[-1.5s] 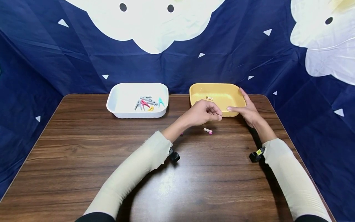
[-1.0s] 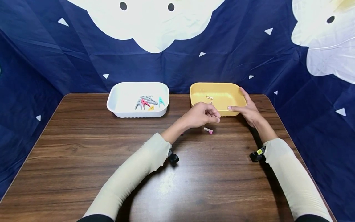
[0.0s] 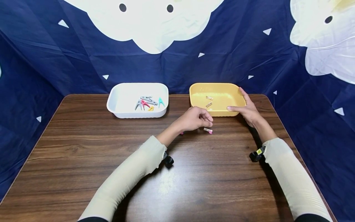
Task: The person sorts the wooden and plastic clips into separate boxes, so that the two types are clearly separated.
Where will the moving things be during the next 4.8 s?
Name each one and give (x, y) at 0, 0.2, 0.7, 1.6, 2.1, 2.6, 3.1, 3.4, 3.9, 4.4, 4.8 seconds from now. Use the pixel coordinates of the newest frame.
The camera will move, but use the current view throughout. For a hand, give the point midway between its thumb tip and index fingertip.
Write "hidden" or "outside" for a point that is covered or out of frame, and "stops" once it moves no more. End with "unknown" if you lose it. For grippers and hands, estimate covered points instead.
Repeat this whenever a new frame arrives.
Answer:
wooden clip with pink heart: (208, 131) (208, 131) (208, 131) (210, 131) (209, 129) (209, 127) (209, 127) (210, 128) (210, 128) (213, 128) (217, 125)
left hand: (208, 124) (207, 126) (205, 128) (203, 130) (203, 131) (203, 131) (203, 131) (202, 130) (203, 130) (206, 129) (210, 127)

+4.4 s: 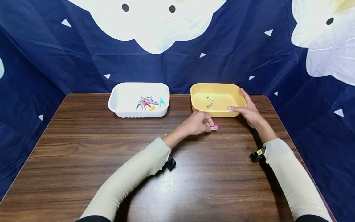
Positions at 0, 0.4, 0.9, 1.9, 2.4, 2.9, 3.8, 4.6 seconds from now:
wooden clip with pink heart: (214, 128) (218, 125) (221, 121) (220, 111) (219, 104) (217, 99) (215, 92) (212, 89)
left hand: (207, 129) (211, 127) (214, 123) (214, 114) (213, 107) (211, 102) (210, 95) (207, 90)

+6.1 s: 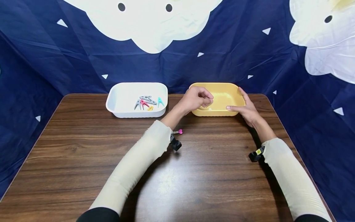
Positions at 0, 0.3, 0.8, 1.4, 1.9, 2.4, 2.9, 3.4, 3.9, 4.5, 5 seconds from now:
left hand: (208, 101) (208, 104) (208, 108) (206, 110) (200, 113) (196, 117) (191, 120) (185, 123) (180, 126) (173, 128) (166, 132)

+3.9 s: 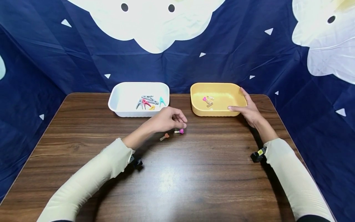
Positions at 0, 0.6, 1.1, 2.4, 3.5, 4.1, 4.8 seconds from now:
wooden clip with orange heart: (165, 137) (165, 137) (165, 137) (165, 136) (169, 134) (173, 130) (181, 123)
left hand: (181, 126) (174, 128) (168, 131) (157, 140) (161, 136) (165, 132) (174, 124)

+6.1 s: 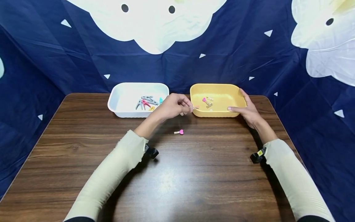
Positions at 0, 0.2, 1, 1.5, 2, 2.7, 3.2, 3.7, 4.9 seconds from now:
wooden clip with orange heart: (195, 108) (195, 105) (201, 101) (205, 99) (208, 95) (210, 92) (203, 104) stops
left hand: (187, 109) (188, 107) (193, 102) (196, 100) (200, 97) (203, 95) (202, 94) (199, 95) (192, 106)

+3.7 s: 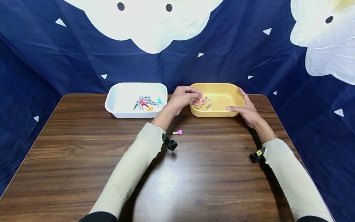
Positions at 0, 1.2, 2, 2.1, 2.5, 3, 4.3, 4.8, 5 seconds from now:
left hand: (197, 95) (190, 106) (186, 117) (185, 117) (183, 120) (180, 123) (171, 134) stops

